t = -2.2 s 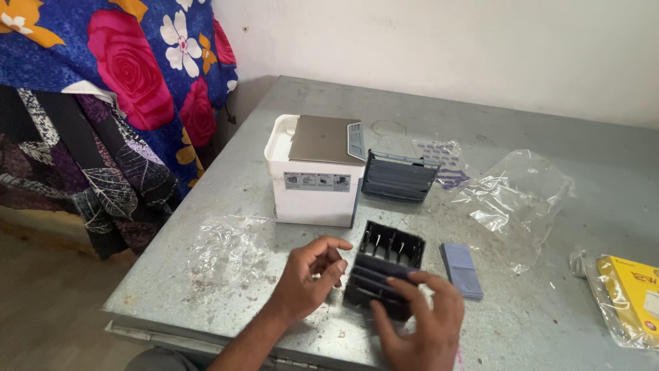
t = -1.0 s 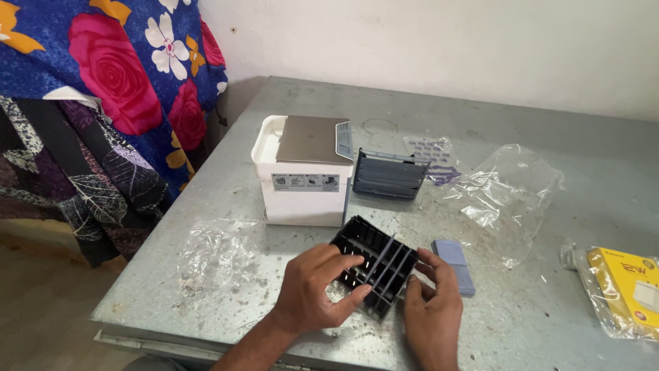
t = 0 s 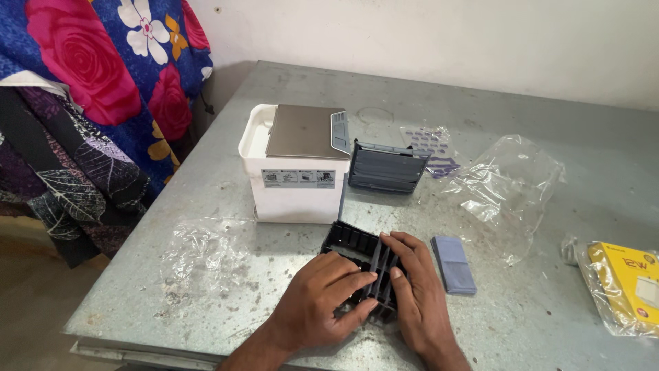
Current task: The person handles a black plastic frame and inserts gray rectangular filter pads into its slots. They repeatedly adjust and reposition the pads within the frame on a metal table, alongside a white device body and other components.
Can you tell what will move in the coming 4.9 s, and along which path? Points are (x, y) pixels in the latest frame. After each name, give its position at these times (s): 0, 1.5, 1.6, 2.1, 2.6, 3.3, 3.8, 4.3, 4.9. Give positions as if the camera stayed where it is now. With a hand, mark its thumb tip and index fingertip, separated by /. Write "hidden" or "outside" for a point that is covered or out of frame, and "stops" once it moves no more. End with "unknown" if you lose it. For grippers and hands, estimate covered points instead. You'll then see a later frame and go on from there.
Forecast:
black plastic slotted frame: (360, 268) (358, 270) (352, 265) (359, 268) (375, 272) (374, 273) (371, 274) (379, 281) (372, 276)
gray rectangular filter pad: (374, 263) (364, 257) (360, 248) (367, 246) (377, 253) (373, 255) (370, 260) (380, 276) (374, 263)
left hand: (372, 307)/(370, 279) (333, 242)/(339, 220) (327, 244)/(331, 230) (337, 236)/(339, 231) (351, 255)/(350, 255) (344, 250)/(347, 253) (342, 258)/(345, 245) (335, 269)/(347, 266) (334, 256)/(348, 257)
right hand: (397, 269)/(387, 236) (365, 295)/(381, 250) (369, 283)/(390, 243) (406, 255)/(402, 241) (408, 250)/(403, 243) (407, 263)/(404, 257) (402, 284)/(404, 266) (409, 309)/(415, 285) (404, 282)/(404, 264)

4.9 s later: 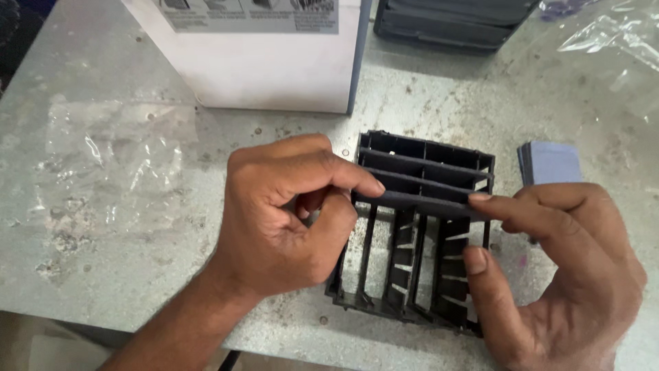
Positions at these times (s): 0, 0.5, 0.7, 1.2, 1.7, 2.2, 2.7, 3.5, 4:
gray rectangular filter pad: (422, 205) (423, 207) (424, 207) (425, 209) (411, 206) (422, 205) (423, 208) (424, 211) (422, 223)
left hand: (339, 189)/(368, 195) (337, 195)/(365, 201) (335, 195)/(366, 201) (334, 196)/(365, 200) (333, 191)/(357, 191) (356, 198)/(367, 189) (358, 201)/(371, 190) (360, 202)/(375, 198) (370, 192)/(378, 171)
right hand: (478, 242)/(485, 208) (477, 248)/(484, 218) (476, 248)/(484, 218) (471, 241)/(489, 210) (461, 253)/(490, 219) (468, 256)/(489, 217) (464, 256)/(485, 227) (456, 260)/(481, 235) (466, 265)/(489, 233)

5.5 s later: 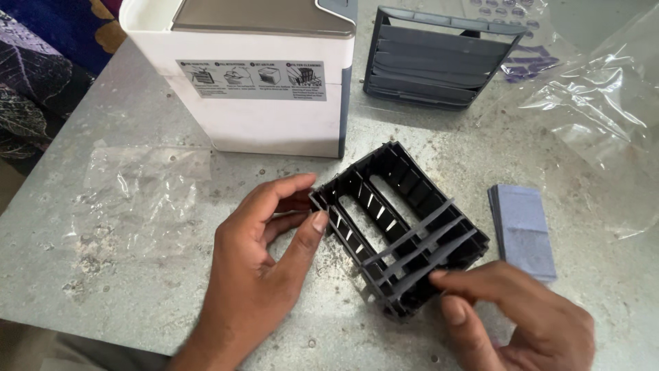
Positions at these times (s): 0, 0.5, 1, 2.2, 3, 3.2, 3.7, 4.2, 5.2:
black plastic slotted frame: (398, 227) (391, 218) (406, 212) (403, 207) (414, 227) (413, 229) (412, 224) stops
gray rectangular filter pad: (409, 233) (395, 224) (409, 223) (404, 216) (418, 227) (415, 229) (416, 230) (413, 226) (413, 225)
left hand: (321, 222)/(315, 187) (353, 255)/(334, 178) (362, 245)/(370, 180) (352, 212)/(359, 204) (357, 210)/(371, 205) (359, 209)/(372, 204) (357, 213)/(369, 205) (355, 207)/(368, 206) (359, 214)/(361, 213)
right hand: (450, 287)/(447, 287) (456, 263)/(463, 237) (435, 262)/(446, 209) (461, 220)/(461, 217) (494, 238)/(487, 234) (490, 242)/(485, 237) (485, 235)/(485, 231) (484, 232)/(483, 226) (477, 230)/(476, 227)

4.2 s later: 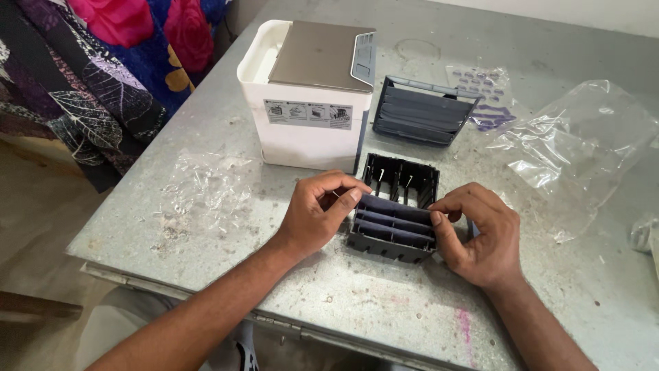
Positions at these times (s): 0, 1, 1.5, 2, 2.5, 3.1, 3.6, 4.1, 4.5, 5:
left hand: (360, 194)/(368, 196) (362, 200)/(363, 201) (364, 200)/(363, 201) (365, 202)/(364, 203) (365, 203)/(366, 205) (362, 211)/(364, 202) (382, 258)/(375, 227) (384, 262)/(380, 225) (386, 266)/(382, 234) (376, 242)/(367, 205)
right hand: (438, 214)/(438, 211) (436, 214)/(436, 213) (438, 215)/(436, 217) (437, 216)/(436, 212) (437, 217)/(439, 210) (428, 240)/(450, 230) (414, 254)/(429, 216) (415, 252)/(429, 221) (413, 252)/(426, 229) (405, 254)/(425, 206)

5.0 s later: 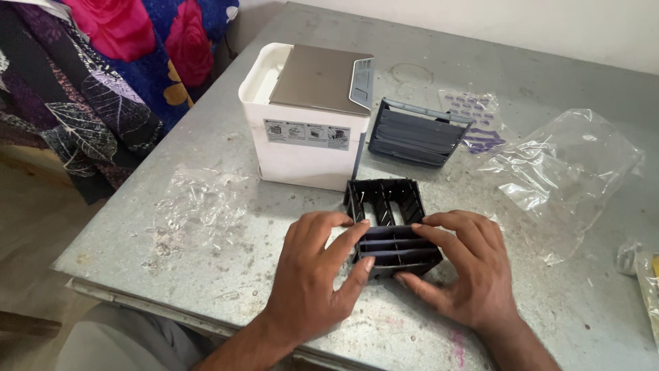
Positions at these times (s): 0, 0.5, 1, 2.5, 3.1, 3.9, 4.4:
black plastic slotted frame: (392, 228) (391, 228) (389, 222) (394, 204) (392, 205) (398, 202) (399, 199)
gray rectangular filter pad: (391, 232) (393, 231) (388, 228) (401, 207) (402, 210) (396, 214) (395, 214)
left hand: (371, 264)/(362, 226) (352, 233)/(348, 218) (357, 230)/(357, 219) (369, 220)/(363, 191) (353, 189)/(359, 172) (371, 227)/(368, 198) (366, 226)/(361, 203)
right hand: (399, 275)/(420, 228) (426, 248)/(429, 216) (421, 231)/(415, 222) (419, 246)/(429, 198) (410, 260)/(433, 232) (400, 256)/(427, 217) (395, 254)/(428, 219)

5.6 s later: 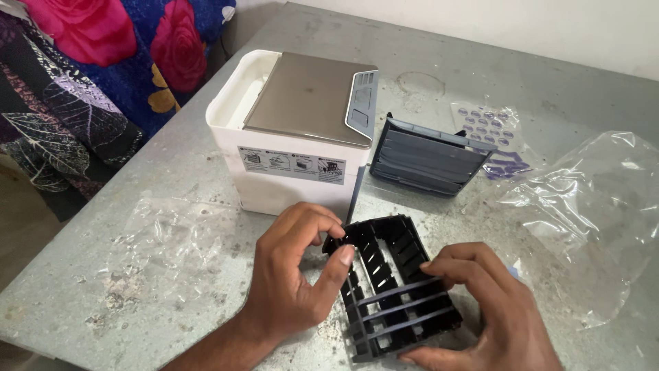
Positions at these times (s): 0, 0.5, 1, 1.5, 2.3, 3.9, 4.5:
black plastic slotted frame: (391, 285) (391, 285) (367, 272) (365, 272) (384, 266) (402, 287) (402, 294)
gray rectangular filter pad: (393, 293) (393, 293) (366, 281) (341, 286) (406, 258) (426, 280) (427, 292)
left hand: (349, 248)/(340, 241) (396, 346)/(359, 266) (373, 344)/(317, 242) (361, 346)/(309, 230) (368, 355)/(349, 300) outside/(471, 358) outside/(468, 351)
right hand: (407, 358)/(429, 274) (402, 367)/(426, 230) (403, 357)/(430, 225) (401, 354)/(410, 263) (464, 294)/(423, 264) (478, 275)/(433, 286) (483, 270)/(444, 279)

